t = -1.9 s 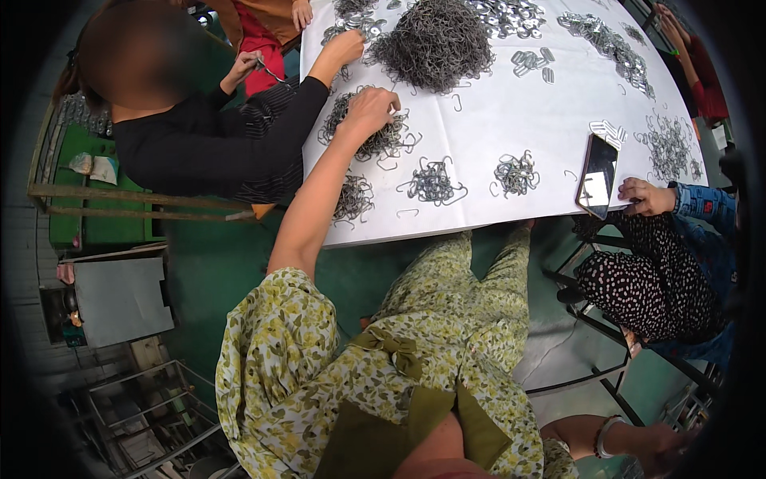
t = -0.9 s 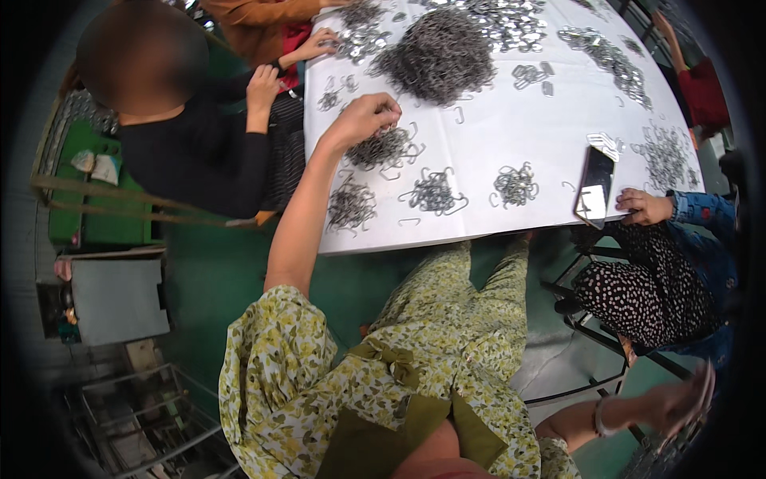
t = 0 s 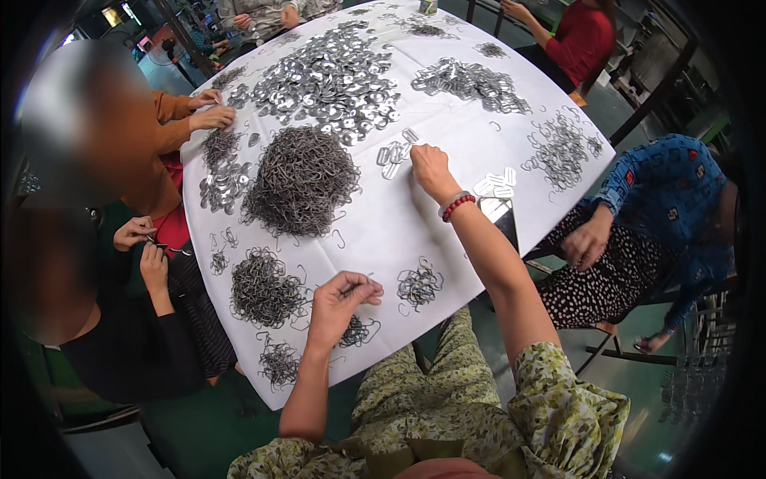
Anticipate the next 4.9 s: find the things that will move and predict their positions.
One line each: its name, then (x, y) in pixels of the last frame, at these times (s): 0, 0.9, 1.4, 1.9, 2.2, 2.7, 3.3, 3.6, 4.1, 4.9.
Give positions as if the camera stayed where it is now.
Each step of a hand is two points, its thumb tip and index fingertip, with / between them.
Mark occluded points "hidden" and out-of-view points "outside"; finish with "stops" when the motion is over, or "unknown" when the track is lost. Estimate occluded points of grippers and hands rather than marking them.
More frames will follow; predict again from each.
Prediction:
chain of metal buckles and hooks: hidden hidden hidden hidden hidden hidden (466, 322) (473, 321) (490, 328) (505, 344)
small bunch of silver buckles: (396, 153) (396, 153) (401, 145) (423, 210) (425, 208) (423, 218) stops
left hand: (372, 285)/(374, 282) (393, 285)/(393, 283) (397, 306)/(396, 301) (398, 334)/(398, 331) (412, 346)/(409, 342) (423, 329)/(424, 321) (451, 351)/(440, 324) (306, 273)/(302, 267) (274, 260)/(272, 258) (254, 246)/(251, 243)
right hand: (422, 161)/(419, 159) (426, 248)/(420, 223) (386, 155)/(388, 137) (428, 193)/(421, 183) (436, 223)/(426, 219) (437, 239)/(440, 231) (474, 325)/(485, 309) (486, 325)/(493, 314) (499, 332)/(508, 321) (513, 348)/(524, 339)

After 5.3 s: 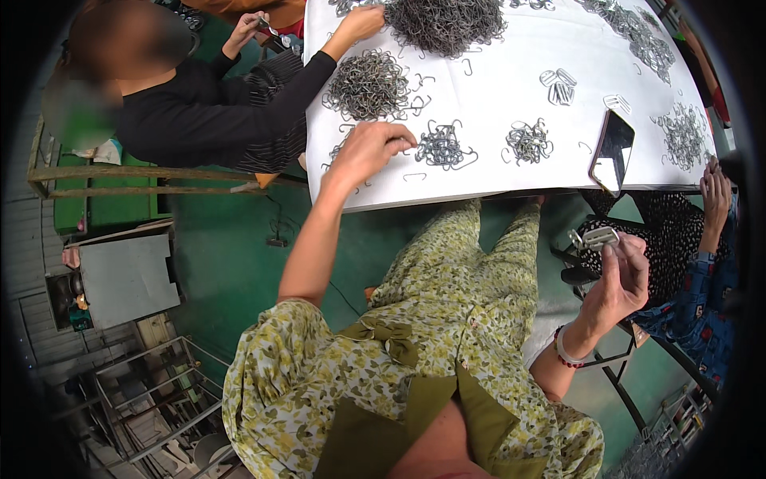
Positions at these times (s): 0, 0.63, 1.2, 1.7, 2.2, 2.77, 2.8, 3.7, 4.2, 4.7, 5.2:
chain of metal buckles and hooks: (597, 237) (599, 235) (594, 232) (591, 234) (569, 217) (557, 216) (557, 213) (553, 196) (568, 189) (559, 206) (554, 196)
left hand: (401, 140)/(406, 136) (360, 180)/(360, 162) (388, 125)/(386, 121) (402, 106)/(400, 104) (430, 102)/(432, 96) (551, 216)/(549, 205) (552, 213)/(550, 204) (545, 208)/(543, 195) (543, 208)/(541, 183) (423, 77)/(420, 79) (543, 206)/(543, 194)
right hand: (602, 252)/(620, 242) (605, 247)/(621, 236) (600, 245)/(617, 236) (597, 245)/(613, 237) (575, 228)/(591, 212) (554, 225)/(565, 216) (553, 225)/(564, 215) (576, 132)/(574, 122) (574, 203)/(587, 192) (564, 221)/(577, 210) (553, 211)/(562, 201)

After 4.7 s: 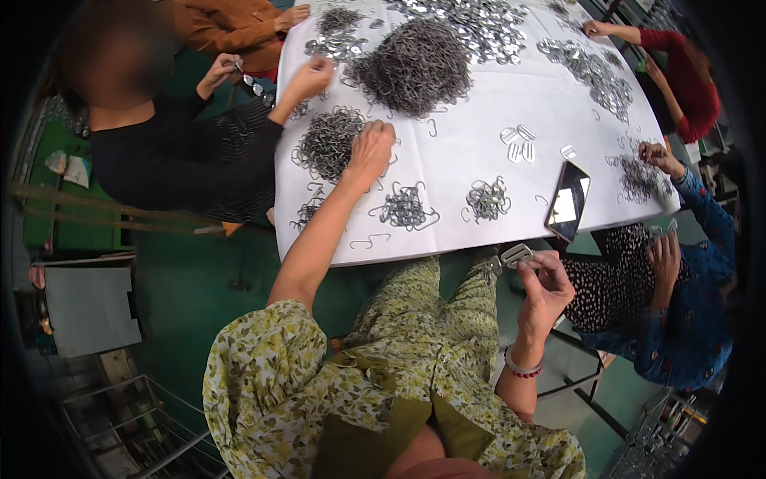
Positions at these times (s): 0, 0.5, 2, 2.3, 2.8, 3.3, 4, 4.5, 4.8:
chain of metal buckles and hooks: (513, 255) (509, 246) (529, 232) (526, 239) (512, 255) (516, 254) (502, 269) (514, 271) (517, 272)
left hand: (393, 137)/(389, 138) (499, 256)/(499, 246) (517, 260)/(511, 247) (514, 263)/(507, 249) (370, 165)/(370, 161) (350, 136)/(347, 133) (408, 172)/(404, 168) (481, 192)/(478, 186) (383, 156)/(386, 153)
right hand: (518, 267)/(530, 257) (508, 259)/(516, 249) (538, 231)/(544, 220) (533, 247)/(542, 239) (527, 260)/(538, 251) (532, 258)/(541, 249) (514, 274)/(522, 264) (527, 275)/(535, 266) (531, 275)/(539, 268)

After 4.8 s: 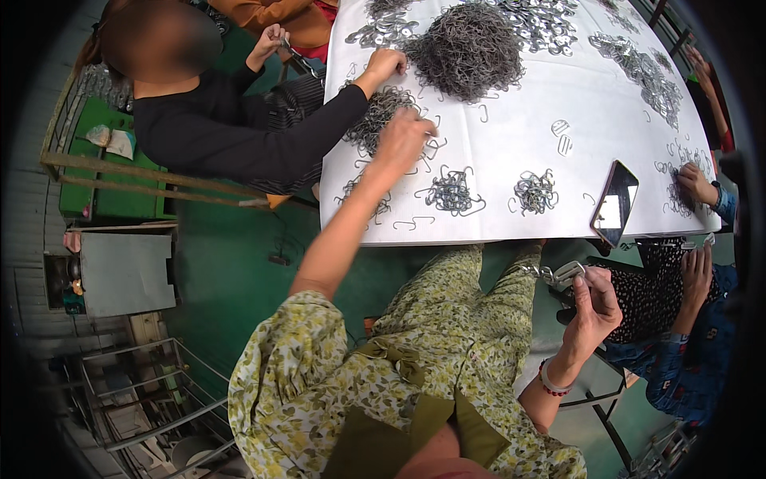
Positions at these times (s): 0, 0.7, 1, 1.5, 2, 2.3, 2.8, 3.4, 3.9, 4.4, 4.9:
chain of metal buckles and hooks: (559, 275) (557, 267) (555, 269) (540, 256) (559, 251) (559, 242) (558, 229) (553, 255) (552, 261) (538, 247) (539, 260)
left hand: (431, 140)/(434, 136) (398, 102)/(399, 97) (409, 106)/(406, 99) (550, 261)/(552, 254) (552, 261)/(556, 255) (542, 268)/(544, 262) (550, 257)/(554, 252) (503, 202)/(503, 188) (413, 119)/(415, 114) (547, 233)/(548, 225) (551, 273)/(552, 265)
right hand: (573, 280)/(582, 273) (570, 278)/(579, 272) (569, 282)/(577, 274) (558, 268)/(563, 259) (581, 244)/(593, 218) (570, 129)/(562, 118) (576, 233)/(579, 220) (573, 269)/(585, 260) (566, 270)/(577, 260) (564, 263)/(573, 253) (559, 282)/(568, 276)

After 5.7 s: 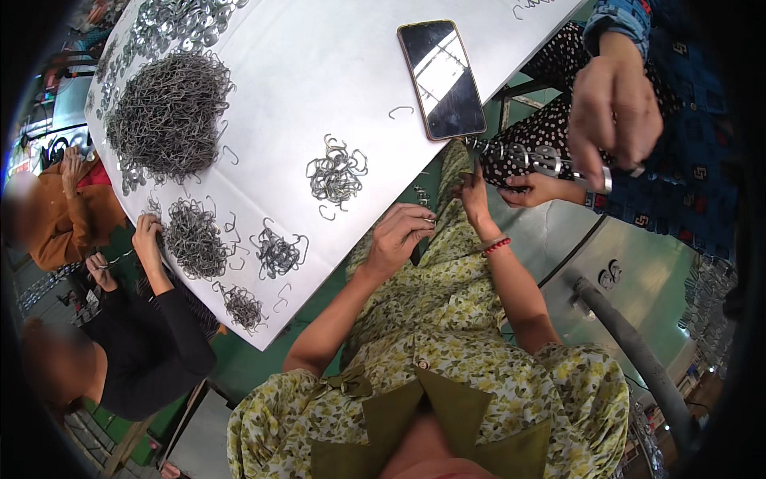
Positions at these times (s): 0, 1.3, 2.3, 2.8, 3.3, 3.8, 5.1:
chain of metal buckles and hooks: (423, 201) (448, 231) (436, 241) (650, 406) (650, 406) (650, 406) hidden
long chain of metal buckles and hooks: (527, 157) (596, 64) (687, 230) (687, 230) (687, 230) (687, 230) hidden
left hand: (430, 231)/(427, 223) (449, 207)/(447, 200) (434, 220)/(422, 193) (390, 268)/(391, 261) (389, 236)/(389, 229) (383, 235)/(374, 225) (310, 274)/(312, 292)
right hand: (466, 177)/(475, 160) (459, 192)/(455, 183) (494, 226)/(491, 204) (429, 238)/(430, 231) (428, 225)/(431, 215) (418, 211)/(419, 197) (410, 210)/(417, 203)

